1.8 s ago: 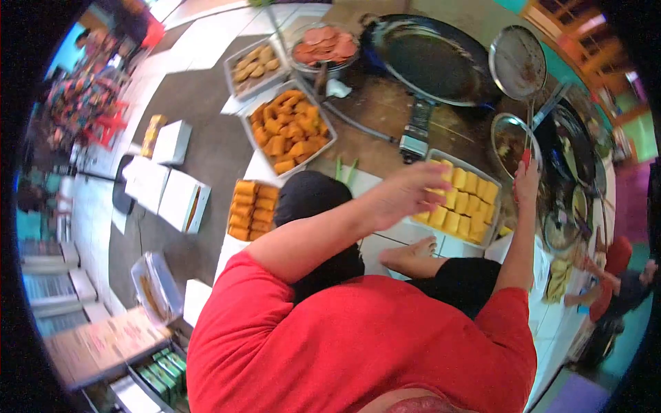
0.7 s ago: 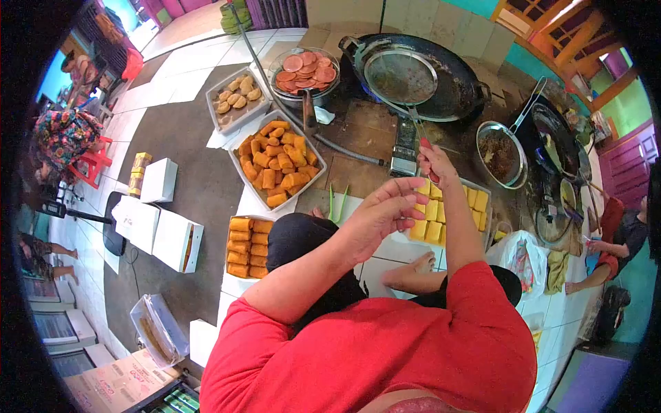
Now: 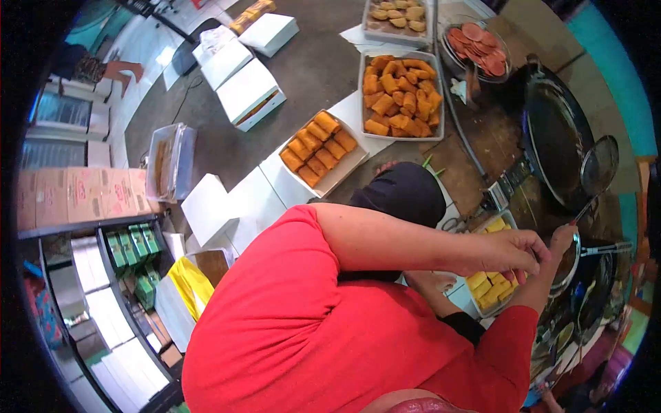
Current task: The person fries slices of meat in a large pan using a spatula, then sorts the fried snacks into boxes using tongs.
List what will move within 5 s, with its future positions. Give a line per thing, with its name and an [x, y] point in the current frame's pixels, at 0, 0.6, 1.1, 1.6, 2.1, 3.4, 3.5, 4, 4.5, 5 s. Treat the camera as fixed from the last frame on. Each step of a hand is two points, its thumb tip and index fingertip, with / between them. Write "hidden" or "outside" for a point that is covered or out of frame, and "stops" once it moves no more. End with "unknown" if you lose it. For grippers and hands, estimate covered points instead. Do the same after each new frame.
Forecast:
red-handled mesh skimmer: [599, 165] [556, 126] [565, 142] [590, 174] [554, 141] [564, 118] [563, 118] [600, 193] [593, 255] [565, 255]
left hand: [537, 272]/[545, 263] [532, 260]/[542, 251] [531, 257]/[536, 246] [532, 249]/[539, 237] [532, 253]/[540, 242] [528, 244]/[535, 232] [528, 245]/[536, 232] [530, 253]/[538, 236] [537, 260]/[542, 244] [490, 289]/[506, 274]
right hand: [565, 225]/[570, 227] [532, 185]/[532, 191] [538, 223]/[535, 222] [560, 245]/[565, 245] [536, 202]/[533, 209] [528, 204]/[529, 209] [530, 204]/[531, 208] [543, 264]/[551, 266] [531, 290]/[543, 294] [527, 305]/[534, 315]

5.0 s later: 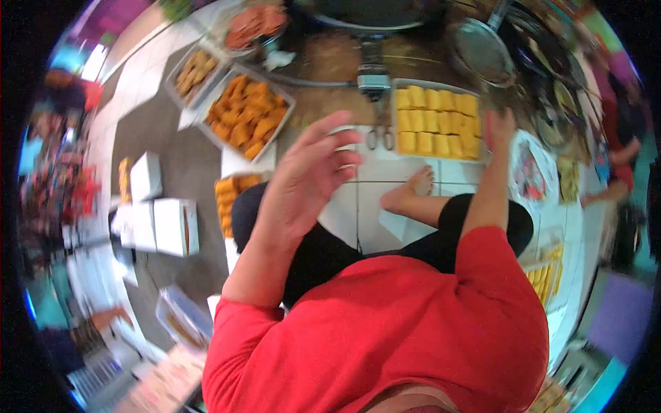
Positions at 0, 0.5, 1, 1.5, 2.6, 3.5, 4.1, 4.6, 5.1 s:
yellow breaded roll: hidden hidden hidden hidden [428, 104] [363, 10] outside outside hidden
yellow breaded roll: hidden hidden hidden hidden [415, 95] [415, 95] [416, 93] [389, 14] [374, 16]
left hand: [324, 141]/[344, 115] [318, 270]/[318, 239] [248, 233]/[254, 203] [261, 248]/[250, 226] [249, 191]/[252, 182] [255, 180]/[256, 174] [254, 173]/[256, 167] [253, 171]/[256, 166] [261, 172]/[262, 165]
right hand: [490, 111]/[508, 109] [440, 138]/[443, 114] [481, 290]/[503, 281] [556, 249]/[562, 244] [424, 115]/[435, 115] [384, 20]/[374, 15] [413, 99]/[422, 94] [398, 17]/[395, 10] [415, 94]/[419, 88]

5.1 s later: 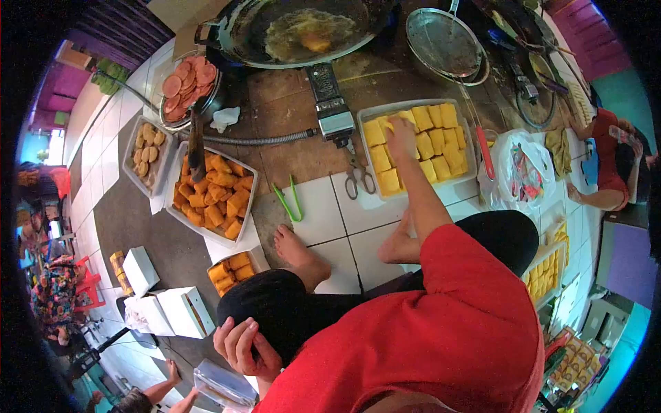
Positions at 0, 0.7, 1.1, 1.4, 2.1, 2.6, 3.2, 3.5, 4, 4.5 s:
yellow breaded roll: [390, 124] [343, 41] [331, 35] hidden hidden hidden hidden hidden hidden hidden
yellow breaded roll: hidden hidden [419, 116] [422, 114] [299, 56] hidden hidden hidden hidden hidden
yellow breaded roll: hidden hidden hidden [448, 113] [448, 113] [447, 110] [376, 48] [331, 45] hidden hidden
yellow breaded roll: hidden hidden hidden hidden hidden hidden hidden hidden [444, 112] [403, 73]
left hand: [255, 334]/[253, 327] [252, 316]/[253, 311] [247, 318]/[245, 313] [255, 317]/[254, 310] [250, 320]/[249, 316] [255, 316]/[256, 310] [253, 320]/[253, 314] [247, 325]/[247, 320] [259, 317]/[258, 311] [255, 319]/[256, 314]
right hand: [386, 128]/[390, 120] [355, 39]/[345, 32] [410, 83]/[415, 80] [419, 121]/[430, 108] [315, 54]/[311, 51] [441, 117]/[458, 111] [384, 54]/[385, 39] [338, 41]/[344, 38] [435, 122]/[446, 112] [410, 77]/[412, 69]

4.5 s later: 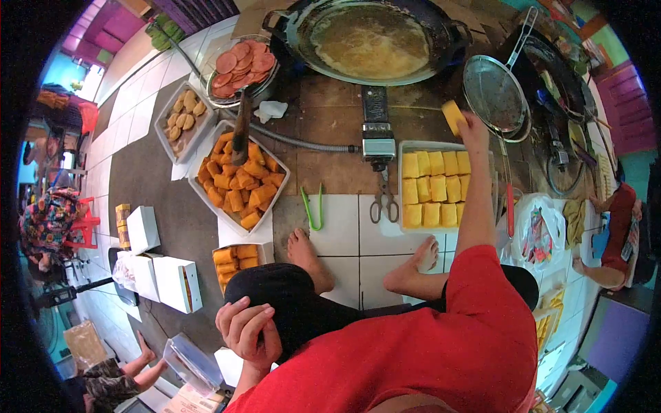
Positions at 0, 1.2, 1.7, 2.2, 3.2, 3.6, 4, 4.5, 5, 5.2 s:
yellow breaded roll: hidden [421, 111] [398, 71] hidden hidden hidden hidden hidden hidden hidden
yellow breaded roll: hidden [409, 191] [409, 191] [410, 190] [385, 84] hidden hidden hidden hidden hidden
yellow breaded roll: hidden hidden hidden hidden hidden [475, 163] [420, 64] hidden hidden hidden
yellow breaded roll: hidden hidden hidden hidden hidden hidden hidden [451, 187] [436, 189] [433, 189]
left hand: [266, 316]/[269, 312] [262, 319]/[264, 317] [256, 320]/[257, 316] [261, 326]/[261, 322] [266, 329]/[265, 322] [265, 325]/[268, 321] [255, 316]/[256, 315] [264, 319]/[264, 315] [256, 321]/[257, 319] [253, 321]/[253, 319]
right hand: [458, 122]/[462, 114] [425, 111]/[431, 95] [421, 121]/[424, 117] [411, 188]/[414, 178] [474, 202]/[487, 199] [466, 169]/[477, 161] [424, 60]/[429, 59] [434, 195]/[446, 184] [428, 184]/[445, 174] [428, 184]/[446, 174]

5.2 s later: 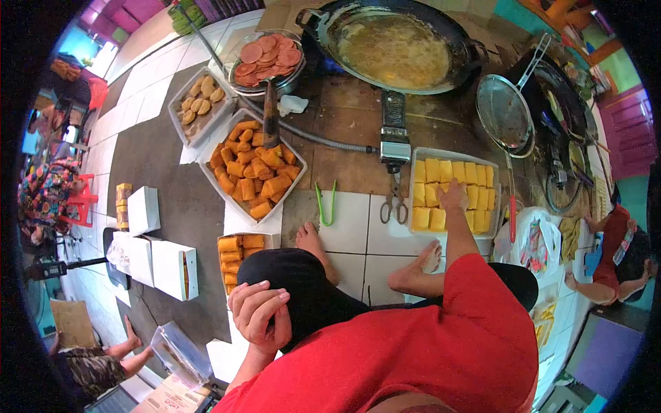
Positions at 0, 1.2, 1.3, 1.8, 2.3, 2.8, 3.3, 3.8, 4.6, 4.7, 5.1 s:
yellow breaded roll: [446, 192] [415, 80] hidden hidden hidden hidden hidden hidden hidden hidden hidden
yellow breaded roll: hidden [459, 194] [457, 194] [444, 87] [438, 68] hidden hidden hidden hidden hidden hidden
yellow breaded roll: hidden hidden hidden hidden hidden [473, 192] [446, 106] [376, 68] hidden hidden hidden
yellow breaded roll: hidden hidden hidden hidden hidden hidden hidden hidden [482, 176] [482, 173] [411, 82]
left hand: [281, 300]/[282, 298] [289, 301]/[291, 297] [295, 299]/[296, 294] [288, 294]/[288, 292] [289, 299]/[289, 294] [297, 294]/[298, 292] [269, 276]/[270, 275] [269, 278]/[270, 274] [302, 270]/[305, 265] [297, 272]/[300, 266] [270, 275]/[273, 270]
right hand: [438, 189]/[455, 182] [458, 192]/[469, 185] [456, 194]/[466, 182] [454, 88]/[457, 83] [463, 170]/[469, 166] [467, 192]/[482, 184] [449, 109]/[458, 95] [398, 94]/[393, 87] [482, 194]/[490, 186] [482, 179]/[488, 170] [421, 83]/[416, 74]

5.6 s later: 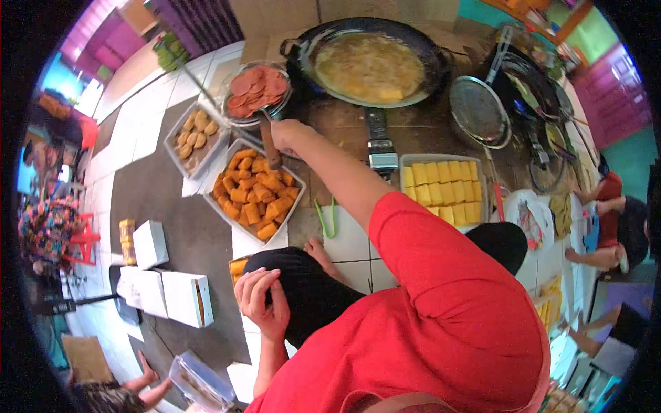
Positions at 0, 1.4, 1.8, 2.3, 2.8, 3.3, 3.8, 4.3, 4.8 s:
metal spatula: [268, 117] [389, 74] [408, 57] [386, 37] [377, 46] [360, 45] [375, 46] [493, 139] [508, 138]
left hand: [273, 279]/[275, 275] [312, 142]/[322, 136] [319, 143]/[328, 136] [333, 142]/[342, 136] [336, 141]/[347, 136] [341, 143]/[350, 137] [330, 146]/[340, 139] [342, 172]/[345, 156] [369, 162]/[370, 150]
right hand: [269, 146]/[281, 129] [399, 81]/[405, 81] [425, 65]/[423, 62] [405, 56]/[396, 42] [398, 57]/[392, 48] [387, 62]/[377, 52] [398, 70]/[397, 57] [487, 155]/[493, 151] [448, 197]/[449, 196]

